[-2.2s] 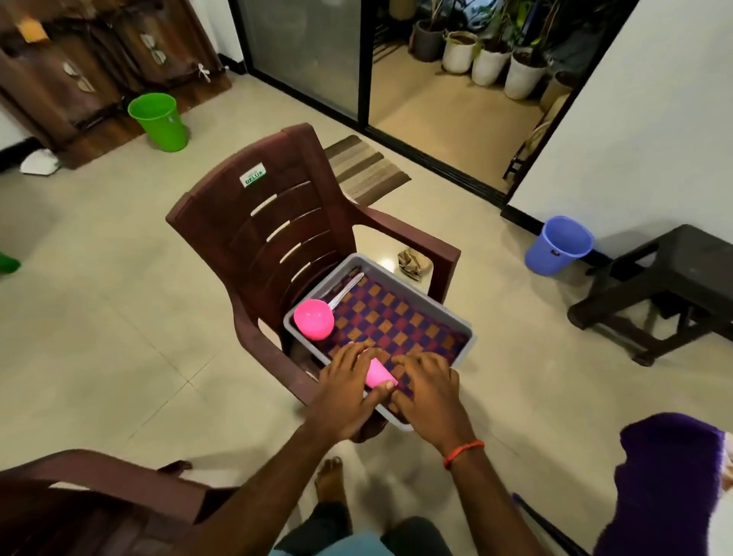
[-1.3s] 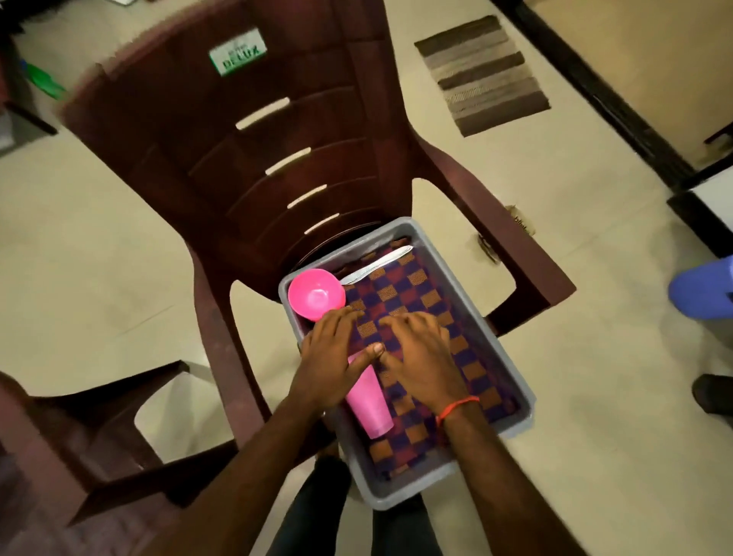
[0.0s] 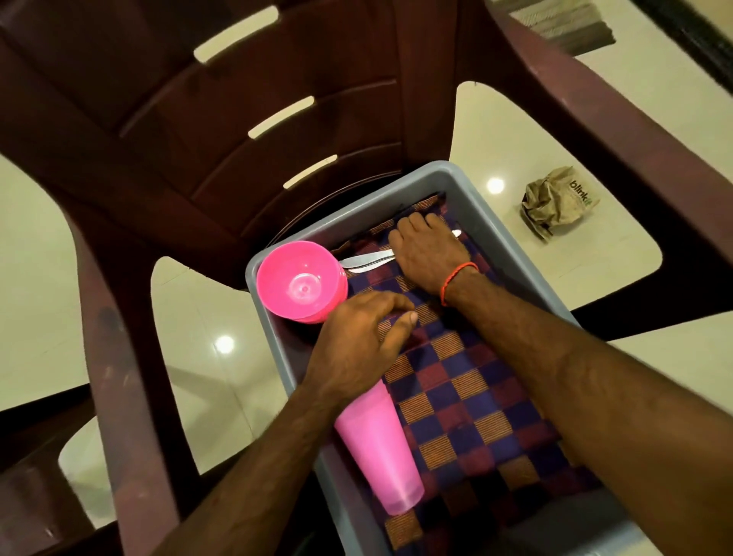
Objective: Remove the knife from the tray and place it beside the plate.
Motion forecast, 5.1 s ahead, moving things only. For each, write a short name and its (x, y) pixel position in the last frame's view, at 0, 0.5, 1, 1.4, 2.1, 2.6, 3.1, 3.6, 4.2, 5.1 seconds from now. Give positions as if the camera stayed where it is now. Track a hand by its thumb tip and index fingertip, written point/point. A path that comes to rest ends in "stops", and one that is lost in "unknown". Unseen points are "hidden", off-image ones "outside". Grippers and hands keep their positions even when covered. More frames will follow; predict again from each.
steel table knife: (395, 252) (423, 304) (464, 278) hidden hidden hidden hidden hidden hidden hidden
left hand: (411, 313)/(410, 308) (396, 293)/(417, 325) (440, 248)/(543, 280) unknown
right hand: (400, 242)/(404, 240) (432, 319)/(438, 330) (481, 391)/(461, 422) unknown

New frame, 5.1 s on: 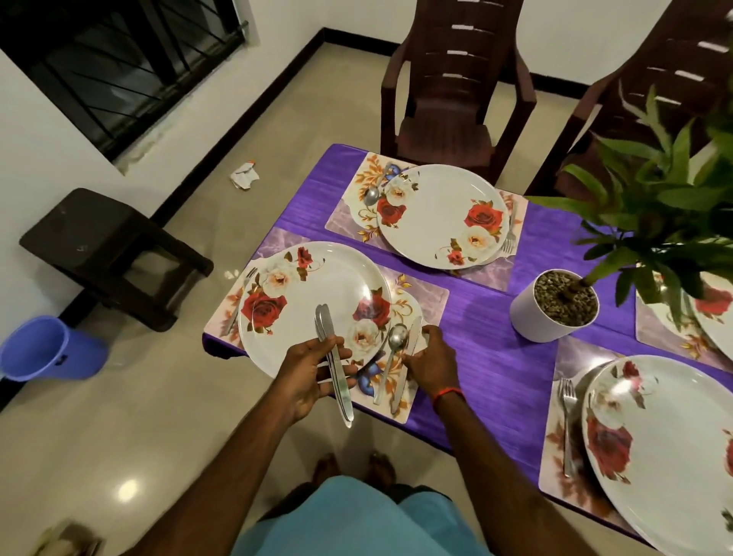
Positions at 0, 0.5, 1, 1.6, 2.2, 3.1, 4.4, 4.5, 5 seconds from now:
steel table knife: hidden hidden hidden (98, 319) (41, 280) (89, 166) (207, 55) (220, 52) (270, 48)
steel table knife: hidden hidden hidden (90, 323) (32, 283) (79, 166) (203, 54) (216, 51) (265, 44)
steel table knife: (334, 366) (327, 369) (269, 348) (84, 331) (25, 290) (72, 169) (197, 54) (211, 51) (261, 42)
left hand: (334, 339)/(343, 345) (331, 353)/(337, 348) (266, 333)/(274, 324) (91, 314)/(100, 308) (32, 278)/(42, 272) (84, 161)/(88, 157) (204, 49)/(213, 50) (217, 46)/(226, 47) (267, 38)/(276, 43)
right hand: (398, 355)/(417, 330) (414, 352)/(418, 331) (272, 292)/(276, 290) (87, 300)/(83, 301) (28, 266)/(31, 268) (85, 149)/(86, 152) (209, 38)/(212, 42) (223, 36)/(226, 41) (281, 33)/(281, 43)

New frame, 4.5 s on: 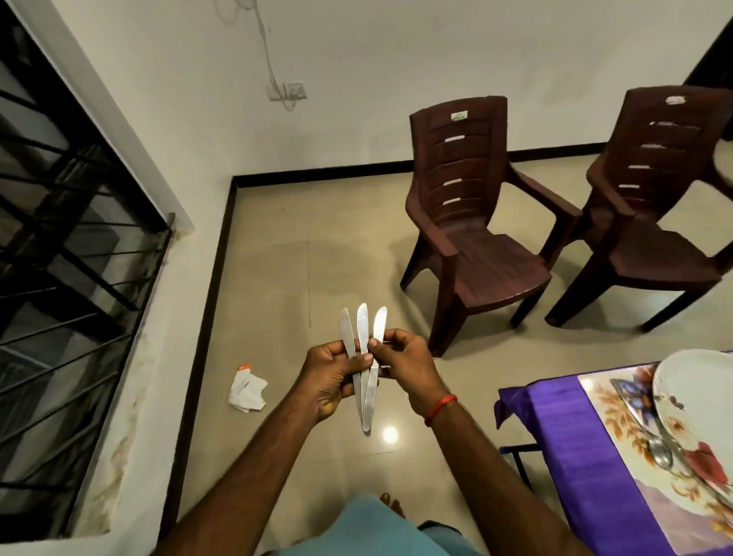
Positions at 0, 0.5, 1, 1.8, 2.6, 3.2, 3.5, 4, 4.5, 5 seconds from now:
steel table knife: (374, 367) (414, 316) (450, 282) (569, 305) (644, 411) (622, 424) (612, 421) (616, 423) (620, 424) (620, 365)
steel table knife: (364, 367) (402, 311) (438, 276) (544, 295) hidden hidden hidden hidden hidden hidden
steel table knife: (355, 369) (393, 311) (431, 274) (540, 294) (608, 335) (612, 341) (612, 337) (635, 329) (651, 327) (666, 302)
left hand: (371, 363)/(369, 350) (409, 307)/(410, 302) (447, 271)/(450, 273) (555, 291)/(564, 295) (620, 336)/(629, 343) (628, 345)/(635, 351) (627, 341)/(635, 348) (649, 334)/(656, 342) (664, 333)/(668, 342) (680, 306)/(686, 315)
right hand: (371, 342)/(369, 343) (421, 292)/(418, 300) (466, 266)/(458, 271) (594, 303)/(595, 306) (654, 440)/(690, 474) (640, 460)/(658, 473) (636, 465)/(631, 463) (616, 429)/(645, 472) (604, 415)/(631, 464) (689, 365)/(699, 378)

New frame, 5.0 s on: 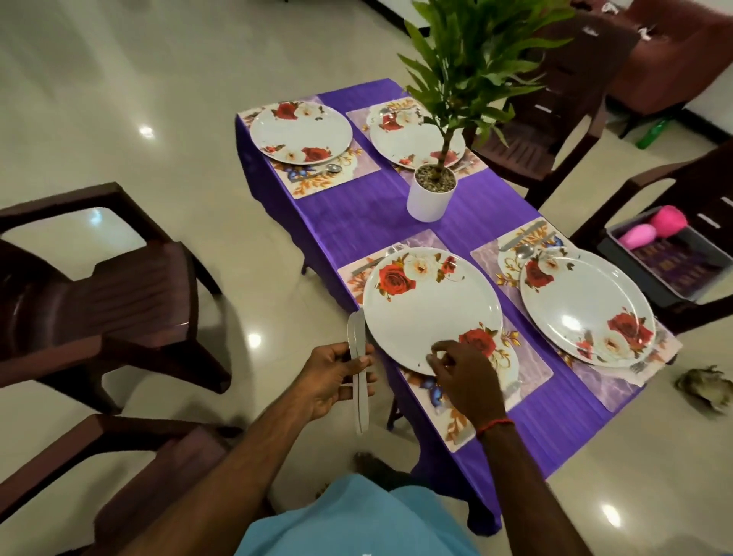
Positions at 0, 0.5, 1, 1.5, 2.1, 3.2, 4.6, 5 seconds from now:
steel table knife: hidden (314, 299) (287, 249) (257, 198) (282, 175) (326, 188) (317, 142) (317, 142)
steel table knife: (359, 373) (306, 305) (275, 264) (240, 208) (236, 175) (264, 147) (231, 79) (233, 64)
left hand: (367, 363)/(371, 354) (322, 293)/(324, 287) (287, 248)/(290, 245) (247, 186)/(255, 195) (239, 156)/(249, 164) (271, 132)/(276, 143) (233, 74)/(238, 84) (233, 62)/(237, 68)
right hand: (430, 359)/(434, 349) (321, 277)/(320, 275) (290, 223)/(290, 221) (271, 176)/(275, 161) (309, 166)/(320, 156) (341, 182)/(358, 175) (240, 60)/(240, 64) (239, 46)/(244, 42)

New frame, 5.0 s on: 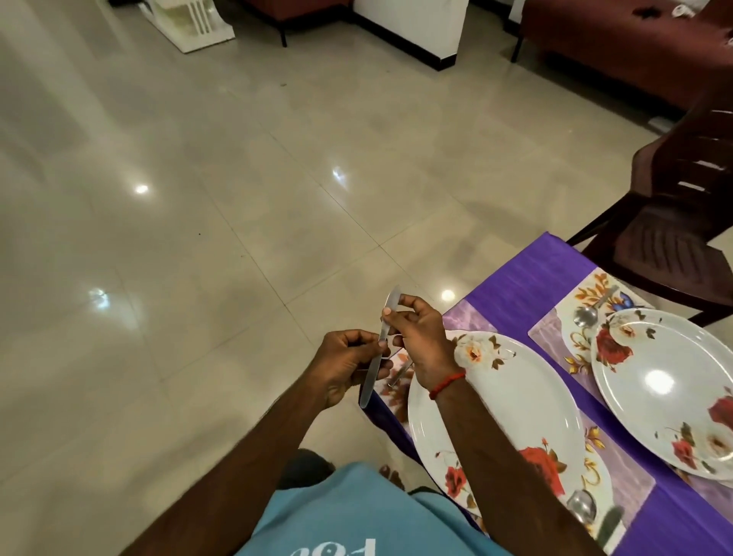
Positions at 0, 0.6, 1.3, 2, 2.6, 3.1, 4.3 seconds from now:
steel table knife: (379, 347) (317, 252) (322, 184) (413, 138) (486, 99) (542, 111) (682, 165)
left hand: (383, 348)/(384, 348) (310, 264)/(313, 265) (312, 196)/(315, 196) (399, 149)/(403, 146) (476, 116)/(481, 115) (525, 132)/(530, 134) (663, 194)/(660, 197)
right hand: (384, 309)/(389, 299) (334, 243)/(341, 236) (350, 188)/(351, 186) (436, 153)/(439, 154) (506, 128)/(511, 127) (552, 150)/(560, 152) (667, 222)/(672, 233)

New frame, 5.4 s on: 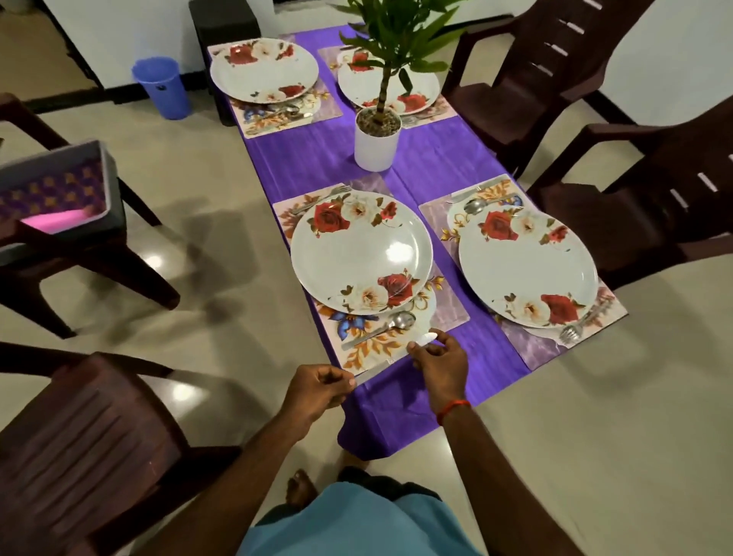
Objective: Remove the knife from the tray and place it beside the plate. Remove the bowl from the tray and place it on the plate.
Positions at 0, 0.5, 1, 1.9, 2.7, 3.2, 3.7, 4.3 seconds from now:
steel table knife: (392, 358) (400, 341) (400, 343) (375, 348) hidden hidden hidden hidden
left hand: (356, 381)/(352, 379) (363, 367)/(358, 360) (362, 370)/(355, 363) (241, 289)/(232, 266) (78, 258)/(78, 249) (34, 182)/(18, 178) outside outside
right hand: (410, 345)/(429, 332) (414, 331)/(434, 321) (417, 334)/(437, 321) (251, 302)/(260, 279) (112, 268)/(112, 244) (62, 194)/(59, 176) outside outside

